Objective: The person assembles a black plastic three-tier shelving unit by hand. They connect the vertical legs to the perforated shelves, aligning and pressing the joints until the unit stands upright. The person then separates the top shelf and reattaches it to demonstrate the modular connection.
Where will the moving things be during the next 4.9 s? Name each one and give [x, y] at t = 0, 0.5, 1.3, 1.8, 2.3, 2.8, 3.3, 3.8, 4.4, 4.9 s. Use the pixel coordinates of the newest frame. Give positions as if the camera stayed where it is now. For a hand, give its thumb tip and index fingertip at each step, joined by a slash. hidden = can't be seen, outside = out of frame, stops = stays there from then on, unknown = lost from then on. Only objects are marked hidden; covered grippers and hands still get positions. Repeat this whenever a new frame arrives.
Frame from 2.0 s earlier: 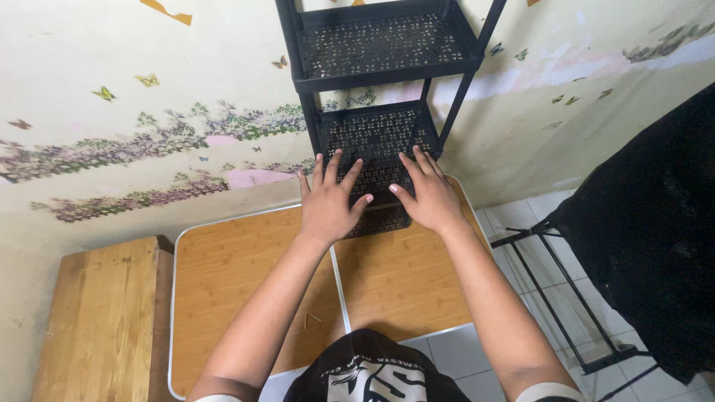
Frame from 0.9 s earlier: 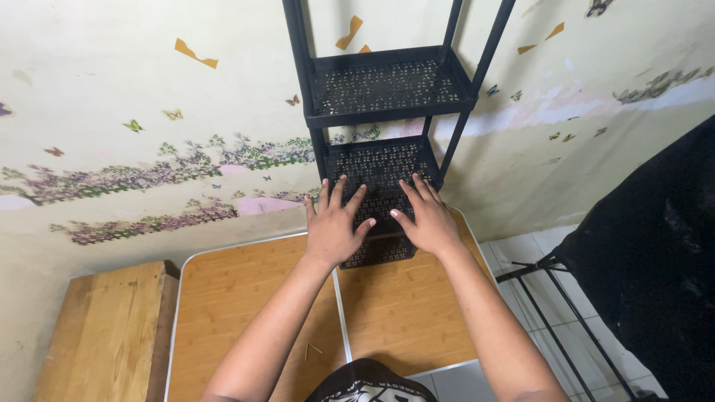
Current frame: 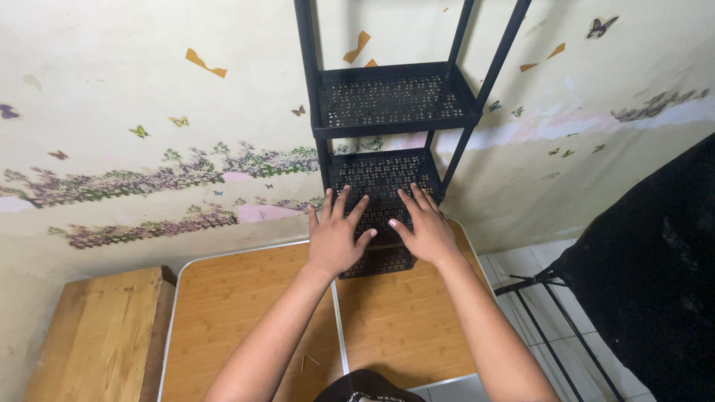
black plastic shelving unit: [388, 147] [388, 147] [385, 146] [384, 148] [383, 156] [379, 163] [378, 167] [380, 166] [375, 162] [374, 162]
left hand: [373, 233]/[365, 196] [376, 233]/[377, 191] [360, 149]/[365, 111] [364, 152]/[367, 118] [361, 153]/[365, 123] [349, 143]/[354, 129] [349, 141]/[348, 132] [358, 155]/[346, 128] [411, 209]/[398, 167] [428, 219]/[435, 213]
right hand: [392, 222]/[402, 190] [397, 207]/[407, 176] [455, 113]/[469, 93] [450, 154]/[440, 151] [448, 176]/[438, 178] [440, 192]/[432, 193] [432, 213]/[424, 209] [425, 224]/[416, 218] [425, 224]/[422, 209] [427, 226]/[429, 209]

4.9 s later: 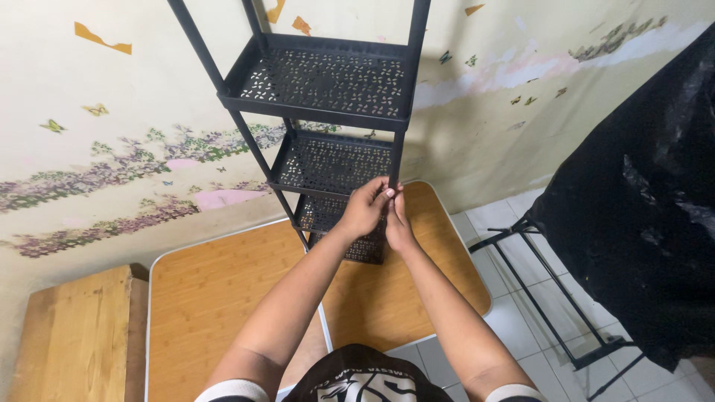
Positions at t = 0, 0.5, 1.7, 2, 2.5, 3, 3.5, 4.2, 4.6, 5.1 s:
left hand: [390, 192]/[397, 186] [395, 190]/[398, 186] [396, 187]/[394, 182] [399, 188]/[396, 182] [400, 197]/[398, 192] [405, 204]/[383, 221] [399, 208]/[381, 227] [399, 209]/[381, 228] [398, 210]/[387, 228] [387, 220]/[389, 208]
right hand: [392, 198]/[393, 180] [383, 199]/[388, 183] [384, 198]/[388, 182] [386, 199]/[393, 179] [383, 213]/[385, 192] [377, 228]/[384, 206] stops

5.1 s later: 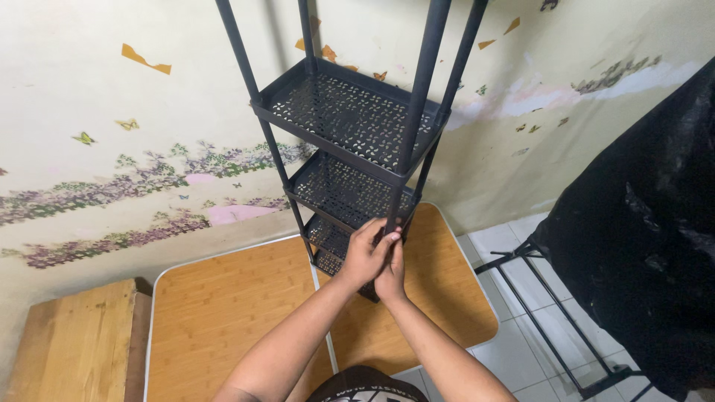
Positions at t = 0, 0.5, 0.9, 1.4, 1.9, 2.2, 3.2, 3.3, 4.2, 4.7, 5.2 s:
left hand: [396, 233]/[398, 222] [384, 236]/[387, 218] [388, 233]/[396, 215] [383, 230]/[386, 217] [389, 228]/[395, 221] [389, 227]/[394, 222] [380, 232]/[389, 224] [382, 230]/[387, 224] [383, 231]/[383, 223] [378, 238]/[393, 235] [380, 231]/[383, 236]
right hand: [379, 244]/[390, 223] [386, 242]/[384, 226] [382, 244]/[387, 221] [385, 240]/[384, 219] [386, 238]/[391, 219] [385, 240]/[386, 222] [377, 248]/[374, 229] [378, 247]/[381, 225] [378, 245]/[368, 234] [373, 254]/[378, 230] [375, 244]/[364, 237]

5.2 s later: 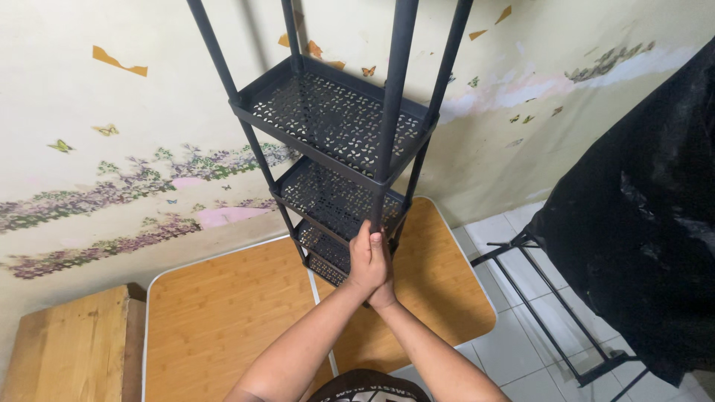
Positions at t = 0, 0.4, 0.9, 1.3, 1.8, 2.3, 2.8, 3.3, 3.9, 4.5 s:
left hand: [379, 230]/[382, 234] [380, 230]/[383, 231] [375, 233]/[383, 226] [369, 232]/[373, 243] [367, 239]/[365, 233] [363, 247]/[362, 237] [366, 244]/[361, 235] [367, 240]/[362, 235] [367, 239]/[364, 237] [360, 240]/[365, 231]
right hand: [374, 243]/[363, 234] [365, 250]/[369, 230] [360, 256]/[363, 236] [357, 261]/[361, 241] [357, 256]/[357, 238] [356, 256]/[353, 241] [349, 258]/[351, 242] [347, 257]/[352, 239] [343, 260]/[351, 244] [356, 253]/[350, 242]

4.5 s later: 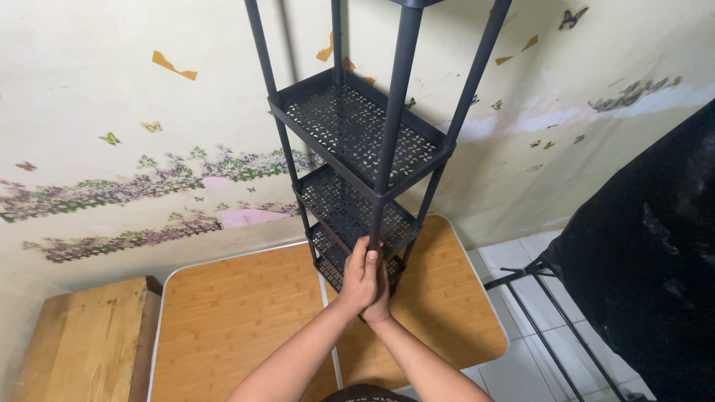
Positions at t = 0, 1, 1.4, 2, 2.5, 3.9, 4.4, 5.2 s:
left hand: [373, 249]/[378, 242] [372, 254]/[379, 250] [374, 253]/[379, 251] [371, 252]/[375, 254] [382, 262]/[370, 264] [327, 237]/[324, 235] [309, 222]/[309, 223] [310, 213]/[311, 211]
right hand: [367, 263]/[362, 252] [365, 267]/[367, 250] [366, 265]/[367, 249] [356, 268]/[366, 250] [417, 232]/[433, 216] [391, 256]/[390, 255] [371, 268]/[371, 261] [362, 274]/[365, 270]

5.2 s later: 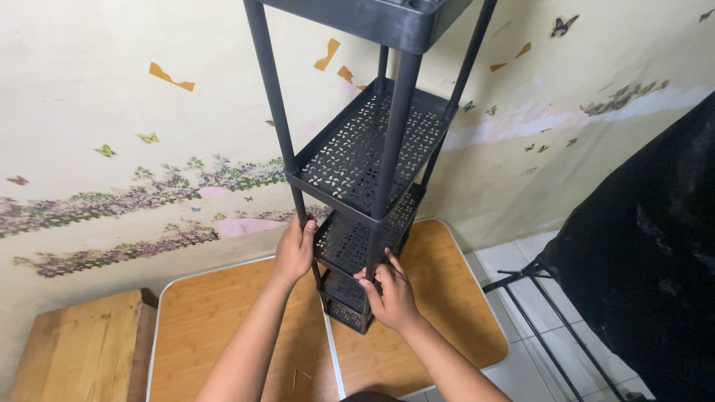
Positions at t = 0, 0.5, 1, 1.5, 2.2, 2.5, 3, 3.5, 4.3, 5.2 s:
left hand: [311, 219]/[311, 218] [316, 221]/[306, 216] [360, 278]/[359, 260] [361, 278]/[363, 264] [364, 281]/[367, 274] [364, 279]/[366, 273] [359, 274]/[365, 265] [362, 273]/[365, 267] [354, 269]/[374, 275] [366, 273]/[371, 275]
right hand: [364, 279]/[366, 275] [363, 281]/[362, 274] [359, 282]/[358, 274] [361, 283]/[356, 277] [362, 289]/[364, 284] [365, 288]/[360, 281] [365, 286]/[358, 279] [360, 291]/[358, 283] [366, 291]/[360, 273] [361, 297]/[359, 290]

